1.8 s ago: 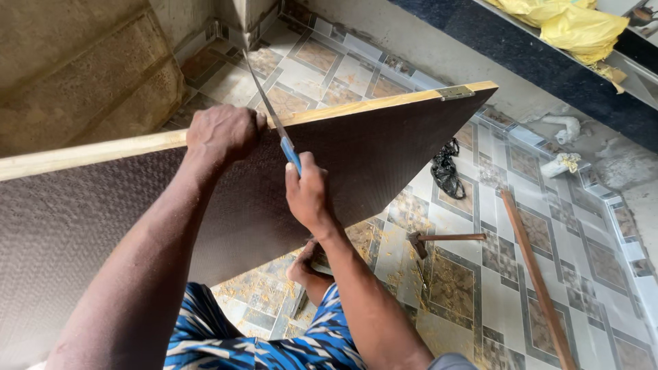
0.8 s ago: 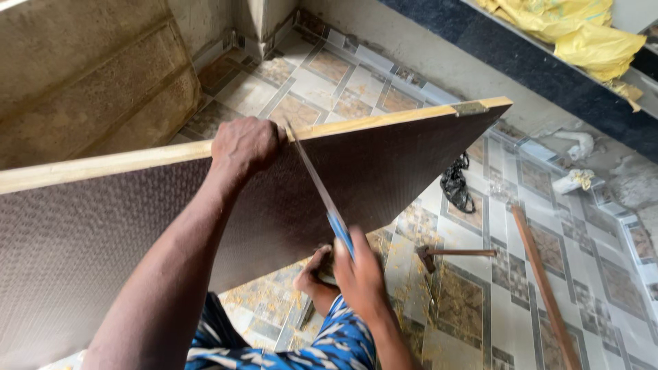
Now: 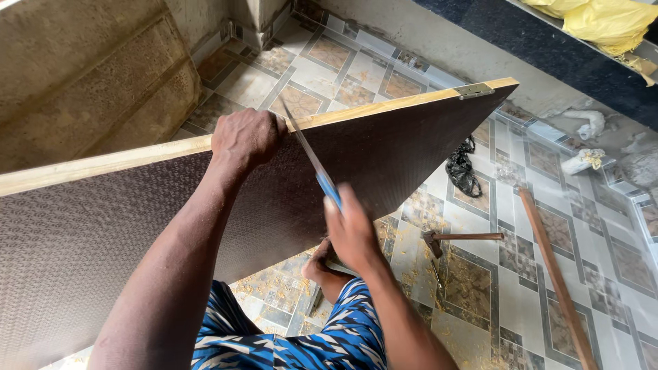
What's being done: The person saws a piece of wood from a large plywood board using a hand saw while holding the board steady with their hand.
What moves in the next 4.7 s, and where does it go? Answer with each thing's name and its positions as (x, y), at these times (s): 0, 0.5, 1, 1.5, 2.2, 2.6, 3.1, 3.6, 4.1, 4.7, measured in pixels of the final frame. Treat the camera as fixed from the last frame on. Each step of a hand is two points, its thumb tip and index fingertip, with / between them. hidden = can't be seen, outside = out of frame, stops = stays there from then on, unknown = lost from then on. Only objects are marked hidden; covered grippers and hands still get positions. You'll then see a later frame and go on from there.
hand saw with blue handle: (314, 161) (327, 187) (324, 180) (310, 150) (329, 188) (345, 196) (355, 197) (316, 160) (310, 146) (294, 115)
left hand: (280, 124)/(260, 144) (275, 124)/(260, 146) (273, 128)/(264, 142) (277, 123)/(261, 143) (275, 127)/(263, 146) (274, 118)/(266, 131) (295, 121)/(268, 143) (295, 121)/(267, 142) (294, 124)/(267, 142) (294, 128)/(268, 142)
right hand: (329, 202)/(331, 210) (346, 225)/(344, 234) (342, 228)/(340, 228) (324, 190)/(327, 202) (349, 229)/(349, 238) (369, 246)/(368, 255) (371, 253)/(370, 241) (331, 200)/(331, 209) (326, 191)/(327, 200) (310, 161)/(313, 172)

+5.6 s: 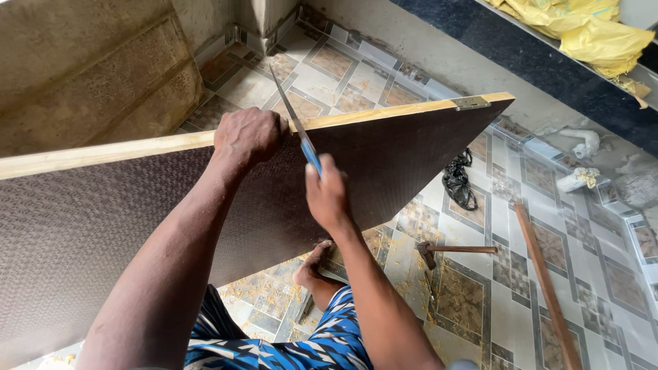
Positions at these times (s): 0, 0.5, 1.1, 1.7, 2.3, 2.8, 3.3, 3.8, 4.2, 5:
hand saw with blue handle: (297, 124) (318, 183) (324, 182) (295, 125) (299, 140) (316, 175) (331, 225) (328, 205) (329, 210) (325, 212)
left hand: (268, 125)/(260, 131) (271, 122)/(256, 138) (262, 124)/(264, 125) (278, 128)/(271, 136) (272, 131)/(260, 146) (275, 131)/(261, 150) (278, 142)/(270, 152) (284, 134)/(277, 138) (286, 143)/(273, 152) (288, 139)/(273, 153)
right hand: (309, 170)/(312, 183) (329, 222)/(329, 226) (340, 230)/(338, 232) (312, 167)/(316, 178) (311, 183)/(311, 192) (331, 228)/(330, 233) (347, 280)/(345, 271) (344, 259)/(342, 260) (341, 262)/(340, 267) (342, 271)/(342, 274)

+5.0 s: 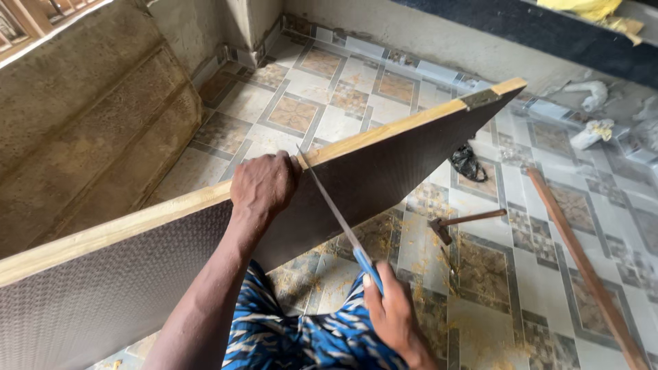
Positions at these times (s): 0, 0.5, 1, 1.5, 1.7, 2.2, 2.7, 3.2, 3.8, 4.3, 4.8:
hand saw with blue handle: (342, 222) (363, 237) (355, 210) (323, 183) (328, 189) (319, 177) (323, 189) (336, 213) (328, 197) (313, 168) (307, 157)
right hand: (368, 277)/(369, 280) (400, 313)/(398, 313) (381, 267)/(375, 255) (343, 226)/(342, 234) (349, 234)/(348, 241) (335, 221)/(335, 229) (339, 236)/(338, 239) (357, 264)/(355, 267) (351, 246)/(353, 256) (332, 210)/(338, 220) (325, 203)/(330, 214)

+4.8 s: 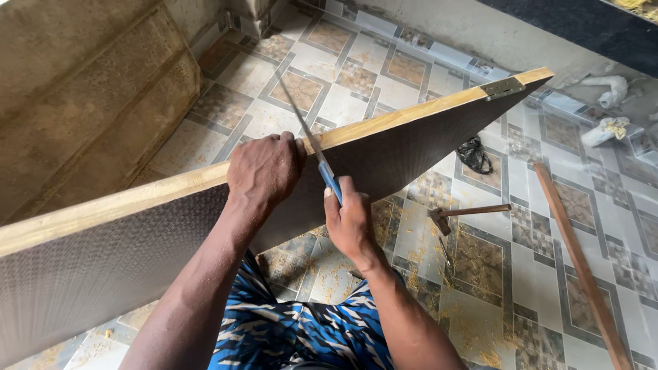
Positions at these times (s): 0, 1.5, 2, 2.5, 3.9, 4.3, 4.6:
hand saw with blue handle: (313, 142) (349, 199) (358, 225) (354, 230) (356, 210) (360, 232) (397, 224)
left hand: (300, 142)/(283, 156) (303, 151)/(291, 157) (300, 142)/(295, 140) (298, 151)/(286, 162) (299, 140)/(300, 133) (302, 137)/(291, 151) (320, 140)/(292, 145)
right hand: (328, 196)/(333, 208) (367, 257)/(364, 264) (379, 290)/(376, 289) (372, 282)/(371, 286) (375, 274)/(372, 272) (382, 292)/(385, 300) (410, 296)/(404, 291)

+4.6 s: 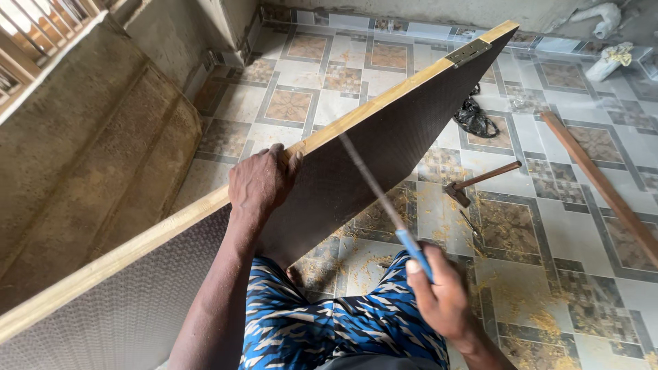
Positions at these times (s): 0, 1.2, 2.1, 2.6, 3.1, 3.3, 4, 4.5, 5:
hand saw with blue handle: (385, 202) (328, 194) (304, 151) (332, 193) (321, 185) (315, 170) (335, 199) (346, 211) (346, 211)
left hand: (297, 150)/(277, 161) (304, 159)/(282, 169) (312, 169)/(288, 175) (309, 165)/(281, 177) (310, 171)/(288, 176) (306, 175)/(280, 186) (308, 168)/(284, 172) (305, 171)/(282, 181) (310, 172)/(287, 180)
right hand: (412, 262)/(408, 259) (357, 232)/(357, 236) (331, 200)/(337, 194) (360, 239)/(361, 228) (352, 231)/(352, 222) (345, 223)/(351, 218) (361, 246)/(363, 236) (384, 262)/(386, 259) (382, 263)/(384, 255)

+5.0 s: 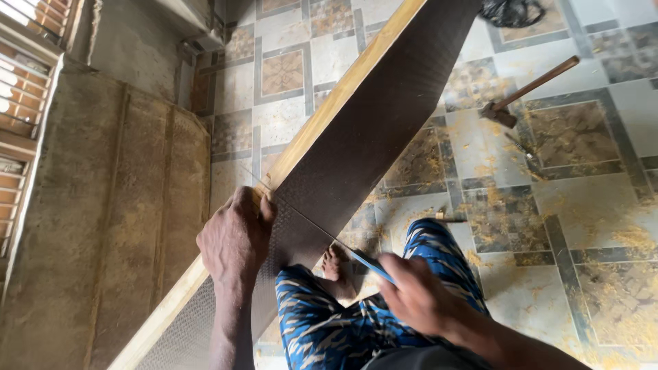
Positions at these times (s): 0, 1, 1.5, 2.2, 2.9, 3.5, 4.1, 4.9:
hand saw with blue handle: (323, 230) (298, 189) (271, 164) (342, 208) (285, 163) (339, 204) (281, 167) (287, 170)
left hand: (273, 198)/(255, 214) (282, 197)/(253, 199) (282, 190)/(251, 184) (282, 190)/(257, 189) (282, 188)/(256, 189) (282, 183)/(257, 188) stops
right hand: (377, 278)/(379, 267) (341, 229)/(350, 234) (319, 202)/(331, 207) (389, 254)/(383, 241) (332, 201)/(341, 206) (377, 238)/(377, 235) (323, 199)/(335, 202) (329, 204)/(340, 210)

